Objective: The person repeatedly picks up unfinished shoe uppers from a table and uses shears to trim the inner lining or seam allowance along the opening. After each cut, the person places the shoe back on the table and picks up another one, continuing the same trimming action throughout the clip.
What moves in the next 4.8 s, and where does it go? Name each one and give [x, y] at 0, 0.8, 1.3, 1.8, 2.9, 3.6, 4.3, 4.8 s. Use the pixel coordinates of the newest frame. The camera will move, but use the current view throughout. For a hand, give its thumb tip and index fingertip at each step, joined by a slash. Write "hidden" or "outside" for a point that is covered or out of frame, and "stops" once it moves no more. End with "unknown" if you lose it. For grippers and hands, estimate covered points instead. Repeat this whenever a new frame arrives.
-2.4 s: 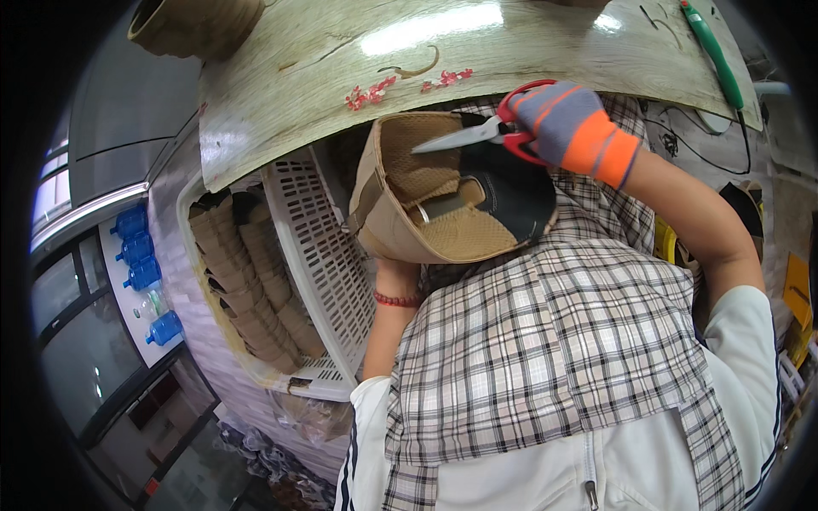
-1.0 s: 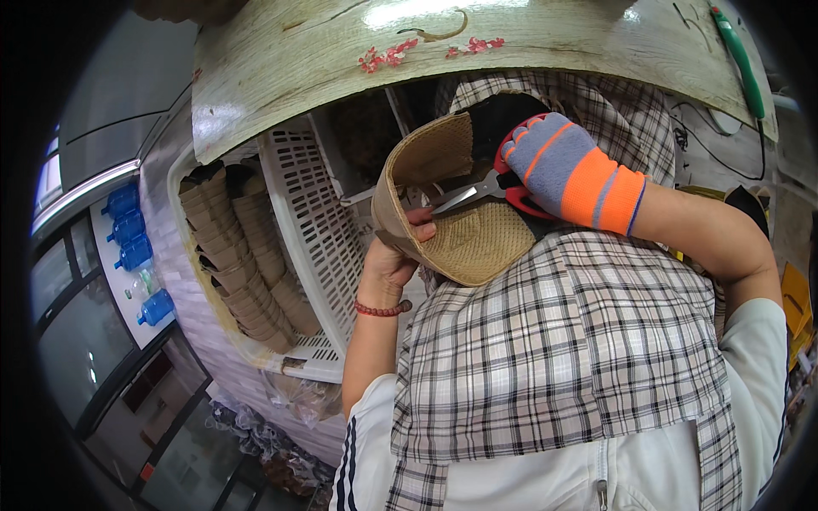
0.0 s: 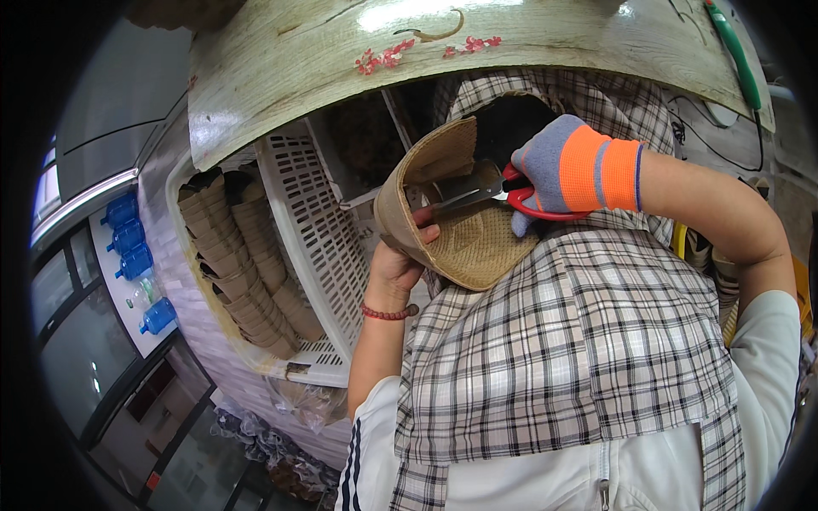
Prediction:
red-handled shears: [498, 190] [534, 175] [525, 145] [525, 148] [546, 164] [593, 152] [587, 147] [586, 139]
tan shoe upper with black toe lining: [458, 198] [465, 187] [468, 172] [464, 174] [457, 181] [329, 177] hidden hidden
left hand: [435, 233]/[434, 207] [410, 188]/[406, 180] [408, 159]/[412, 143] [400, 165]/[401, 145] [404, 204]/[408, 181] [304, 155]/[312, 123] unknown
right hand: [519, 232]/[540, 177] [548, 188]/[578, 202] [532, 137]/[572, 179] [525, 163]/[570, 177] [566, 209]/[582, 167] [590, 191]/[595, 158] [587, 170]/[587, 149] [581, 174]/[585, 147]

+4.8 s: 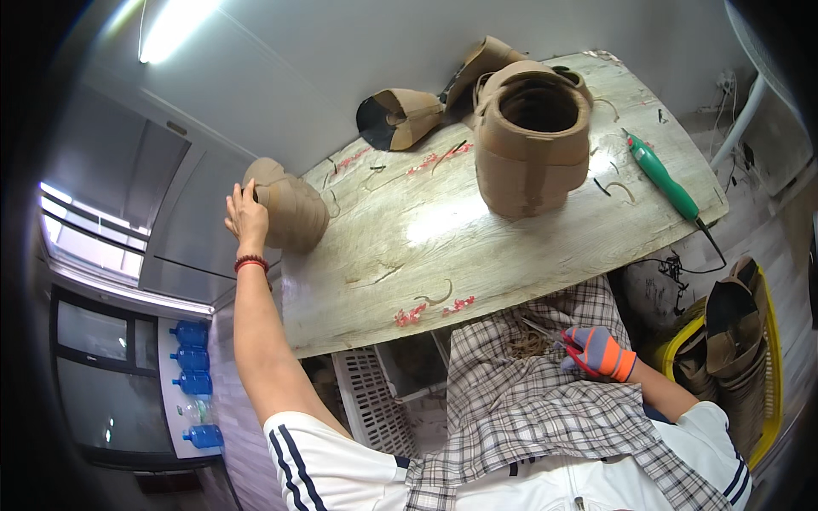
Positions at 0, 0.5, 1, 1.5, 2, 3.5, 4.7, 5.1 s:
red-handled shears: [560, 337] [567, 334] [554, 305] [521, 341] [499, 336] [529, 323] [524, 348] [523, 337]
tan shoe upper with black toe lining: [271, 198] [254, 190] [405, 340] [481, 365] [478, 365] [483, 368] [480, 376] [478, 378]
left hand: [253, 203]/[252, 175] [221, 185]/[229, 176] [349, 342]/[354, 324] [456, 382]/[448, 366] [429, 369]/[444, 353] [432, 372]/[443, 355] [440, 381]/[443, 370] [444, 373]/[445, 356]
right hand: [557, 366]/[562, 342] [563, 365]/[570, 341] [554, 329]/[554, 297] [539, 342]/[535, 325] [516, 338]/[508, 320] [546, 329]/[539, 313] [541, 350]/[535, 330] [538, 337]/[534, 318]

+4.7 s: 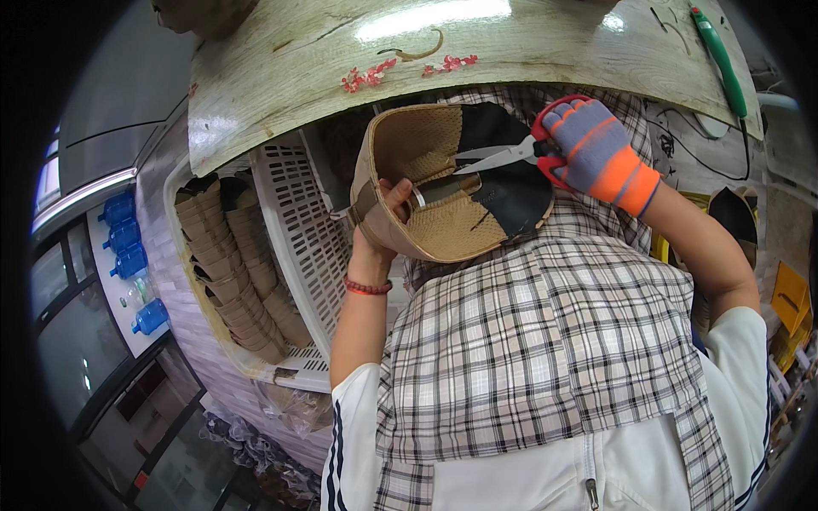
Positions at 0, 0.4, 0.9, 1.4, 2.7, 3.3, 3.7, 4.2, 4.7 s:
red-handled shears: [525, 151] [522, 136] [523, 136] [541, 125] [511, 198] [521, 196] [476, 195] [484, 186] [515, 182]
tan shoe upper with black toe lining: [447, 183] [449, 184] [450, 179] [451, 173] [443, 196] [443, 195] [435, 196] [438, 196] [445, 199]
left hand: [395, 183]/[397, 170] [406, 169]/[405, 148] [403, 168]/[413, 149] [409, 170]/[410, 151] [411, 231]/[405, 210] [412, 234]/[410, 216] [412, 234]/[415, 218] [417, 235]/[418, 218] [419, 238]/[414, 213]
right hand: [547, 159]/[547, 130] [543, 143]/[544, 115] [547, 141]/[550, 116] [558, 145]/[557, 118] [532, 207]/[530, 181] [544, 204]/[542, 182] [509, 195]/[497, 172] [510, 196]/[512, 166] [533, 205]/[535, 161]

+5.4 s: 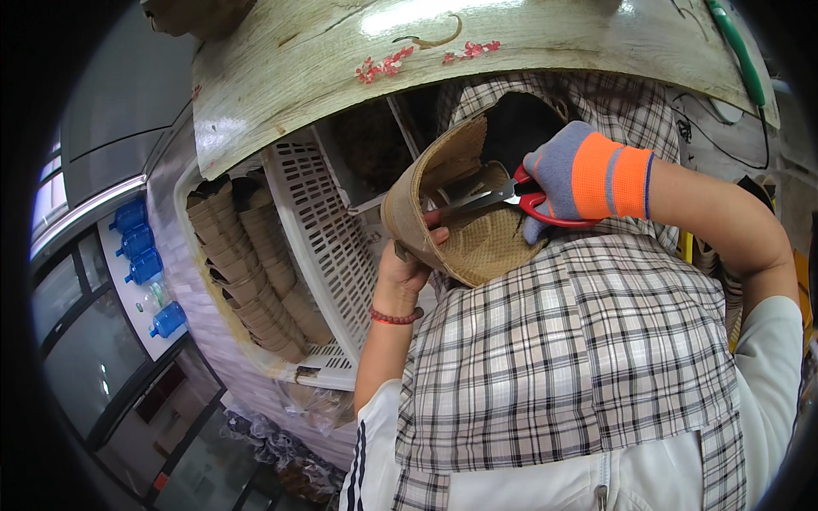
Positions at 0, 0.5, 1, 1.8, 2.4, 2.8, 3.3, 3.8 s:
red-handled shears: [509, 193] [503, 198] [503, 161] [524, 189] [594, 145] [598, 134] [597, 129] [610, 123]
left hand: [445, 237]/[440, 213] [444, 233]/[440, 215] [386, 180]/[396, 162] [387, 184]/[399, 162] unknown
right hand: [532, 245]/[551, 181] [531, 213]/[546, 183] [516, 176]/[559, 192] [526, 208]/[577, 211] [612, 150]/[592, 194] [622, 137]/[589, 179] [629, 134]/[590, 174] [631, 137]/[599, 170]

